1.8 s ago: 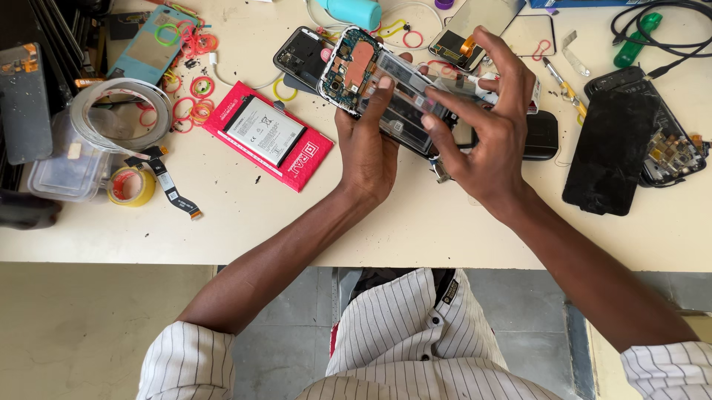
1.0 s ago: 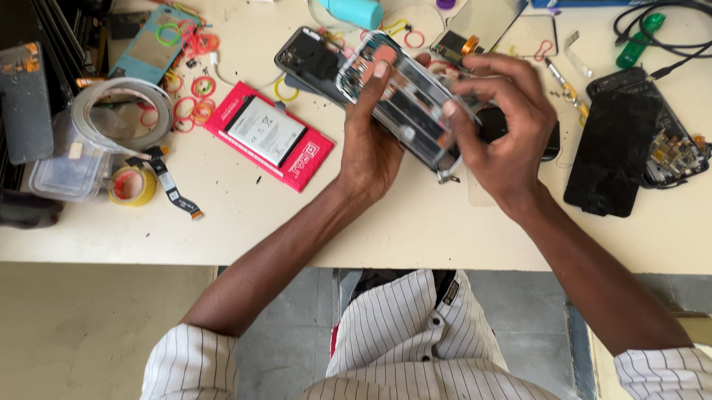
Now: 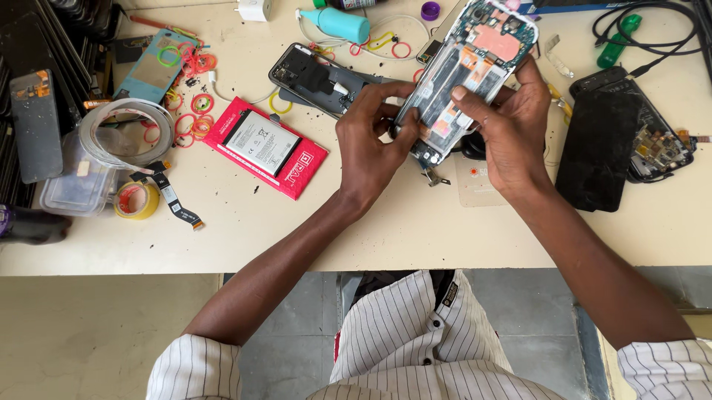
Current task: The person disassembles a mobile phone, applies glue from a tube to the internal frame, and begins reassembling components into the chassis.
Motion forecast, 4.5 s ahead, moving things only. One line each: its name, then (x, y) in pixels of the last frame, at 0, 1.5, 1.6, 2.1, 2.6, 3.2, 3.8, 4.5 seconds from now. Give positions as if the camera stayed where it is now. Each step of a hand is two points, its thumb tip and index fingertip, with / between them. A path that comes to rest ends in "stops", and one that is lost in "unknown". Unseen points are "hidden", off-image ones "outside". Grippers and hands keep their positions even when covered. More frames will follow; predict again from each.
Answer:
opened phone chassis with exposed circuit board: (467, 82) (366, 103) (368, 104) (387, 107) (407, 119) (422, 128) stops
flat metal pry tool with green lettering: hidden hidden hidden (438, 104) (472, 70) (475, 88) (462, 108) (465, 108)
left hand: (412, 114)/(411, 91) (314, 72)/(371, 56) (321, 68)/(390, 60) (349, 78)/(401, 66) (370, 83)/(423, 86) (406, 116)/(410, 91) (404, 115)/(407, 86) (412, 113)/(418, 84)
right hand: (456, 94)/(483, 52) (443, 163)/(438, 151) (435, 144)/(434, 135) (441, 126)/(450, 127) (484, 77)/(472, 64) (458, 95)/(452, 77) (440, 113)/(440, 100) (444, 111)/(442, 99)

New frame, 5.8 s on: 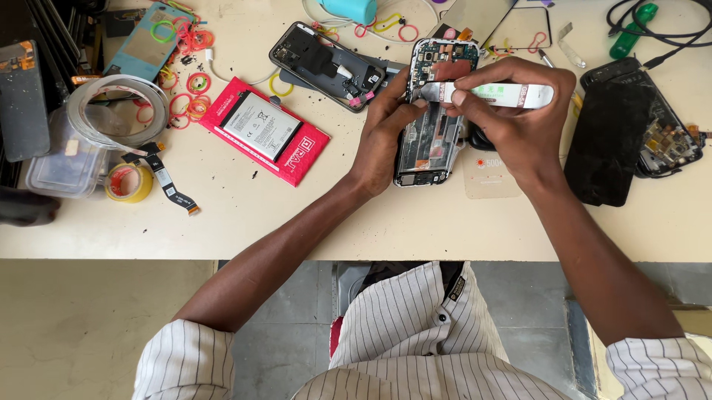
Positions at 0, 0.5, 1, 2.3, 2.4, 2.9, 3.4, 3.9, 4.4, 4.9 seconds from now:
opened phone chassis with exposed circuit board: (435, 112) (432, 115) (431, 115) (440, 118) (440, 118) (444, 120) (443, 121) (447, 117) (446, 119) (445, 122)
flat metal pry tool with green lettering: (485, 94) (480, 99) (479, 93) (490, 101) (490, 102) (494, 102) (495, 95) (508, 94) (496, 99) (502, 90)
left hand: (424, 103)/(432, 60) (416, 98)/(425, 70) (417, 97)/(427, 73) (422, 109)/(421, 75) (422, 108)/(425, 72) (426, 104)/(428, 79) (432, 105)/(432, 76) (429, 102)/(434, 68) (429, 107)/(432, 77) (437, 112)/(439, 87)
right hand: (456, 91)/(462, 89) (453, 98)/(455, 89) (447, 94)/(449, 75) (454, 95)/(463, 87) (453, 96)/(461, 86) (453, 95)/(459, 93) (461, 98)/(467, 88) (471, 92)/(480, 89) (454, 92)/(461, 85) (464, 98)/(468, 87)

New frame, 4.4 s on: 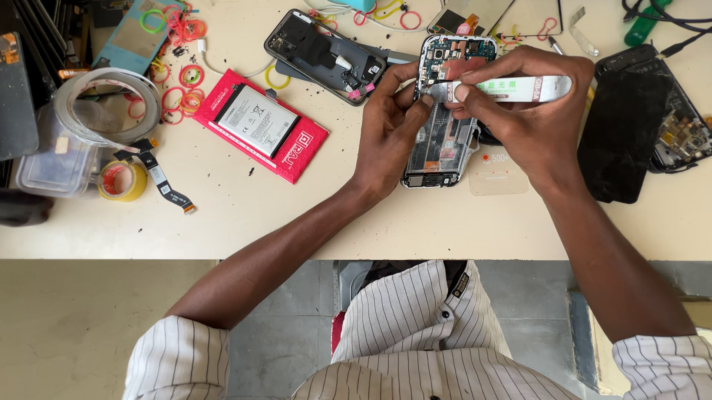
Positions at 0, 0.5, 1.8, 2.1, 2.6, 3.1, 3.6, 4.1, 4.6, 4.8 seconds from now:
opened phone chassis with exposed circuit board: (447, 111) (446, 115) (444, 126) (454, 153) (420, 52) (399, 92) (399, 85) (392, 84) stops
flat metal pry tool with green lettering: (501, 90) (506, 80) (519, 84) hidden hidden hidden hidden hidden hidden hidden
left hand: (429, 99)/(432, 67) (438, 105)/(439, 78) (422, 87)/(430, 77) (454, 115)/(463, 100) (277, 12)/outside (416, 90)/(414, 54) (416, 103)/(415, 51) (409, 113)/(406, 44) (402, 113)/(407, 44) (407, 117)/(419, 47)
right hand: (456, 83)/(464, 76) (466, 90)/(470, 78) (499, 56)/(508, 55) (482, 99)/(462, 84) (505, 52)/(490, 27) (439, 78)/(434, 71) (440, 75)/(443, 65) (439, 88)/(435, 75) (433, 103)/(432, 89) (431, 102)/(427, 84)

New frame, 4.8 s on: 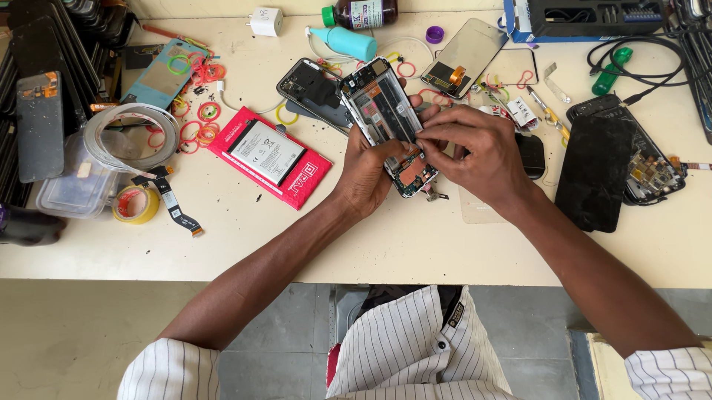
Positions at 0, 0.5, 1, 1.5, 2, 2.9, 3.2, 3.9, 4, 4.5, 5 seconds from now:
left hand: (404, 156)/(414, 99) (410, 152)/(410, 96) (404, 155)/(404, 92) (411, 155)/(415, 101) (422, 147)/(416, 105) (413, 144)/(415, 109) (415, 137)/(412, 112) (414, 133)/(415, 112) (415, 133)/(414, 113) (415, 137)/(414, 113) (414, 141)/(412, 114)
right hand: (425, 144)/(421, 129) (425, 145)/(423, 130) (429, 143)/(427, 130) (431, 150)/(427, 139) (432, 150)/(434, 142) (437, 150)/(439, 141) (420, 154)/(423, 131) (426, 154)/(422, 142) (427, 156)/(423, 142) (429, 150)/(425, 139) (428, 162)/(426, 151)

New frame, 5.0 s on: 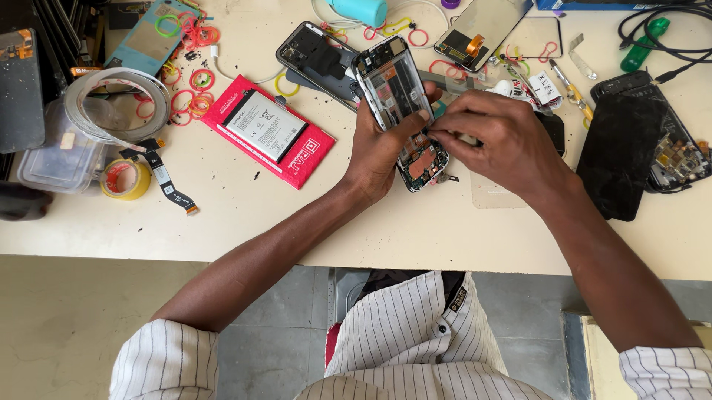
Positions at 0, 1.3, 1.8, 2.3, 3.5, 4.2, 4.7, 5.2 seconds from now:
opened phone chassis with exposed circuit board: (400, 113) (404, 115) (407, 117) (407, 117) (422, 133) (408, 130) (399, 116) (425, 130)
left hand: (425, 116)/(424, 86) (434, 122)/(432, 89) (429, 127)/(425, 113) (435, 115)/(432, 104) (442, 132)/(438, 128) (428, 106)/(432, 95) (405, 109)/(414, 83) (435, 142)/(440, 117)
right hand: (439, 139)/(437, 127) (435, 115)/(434, 103) (436, 117)/(446, 109) (434, 105)/(448, 101) (444, 107)/(462, 103) (456, 85)/(455, 81) (438, 121)/(428, 101) (443, 98)/(441, 88)

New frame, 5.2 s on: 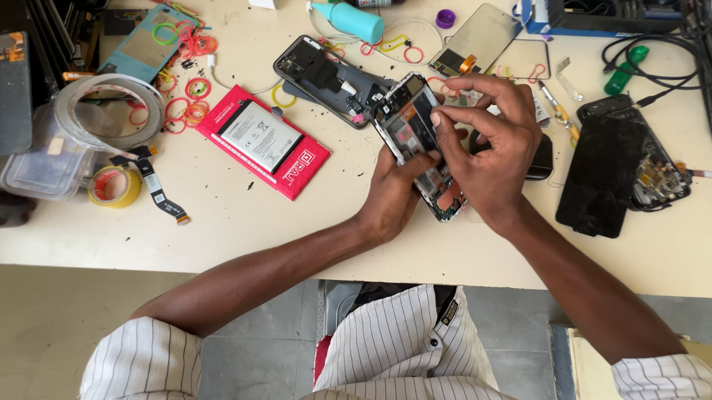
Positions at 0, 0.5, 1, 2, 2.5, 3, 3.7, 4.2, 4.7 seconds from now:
opened phone chassis with exposed circuit board: (421, 147) (390, 119) (374, 107) (446, 154) (387, 102) (182, 150) (202, 160) (382, 110) (400, 113)
phone battery with white label: (261, 137) (261, 137) (261, 137) (261, 137) (261, 137) (251, 124) (271, 90) (386, 114) (412, 117)
left hand: (429, 159)/(435, 135) (402, 142)/(394, 75) (385, 121)/(364, 61) (435, 155)/(436, 120) (367, 100)/(359, 76) (166, 158)/(135, 141) (180, 170)/(158, 150) (384, 123)/(368, 85) (393, 122)/(379, 96)
right hand: (439, 118)/(437, 108) (437, 131)/(437, 127) (443, 121)/(435, 84) (478, 107)/(478, 64) (468, 94)/(459, 61) (246, 164)/(246, 115) (258, 134)/(276, 82) (404, 165)/(408, 131) (417, 154)/(434, 120)

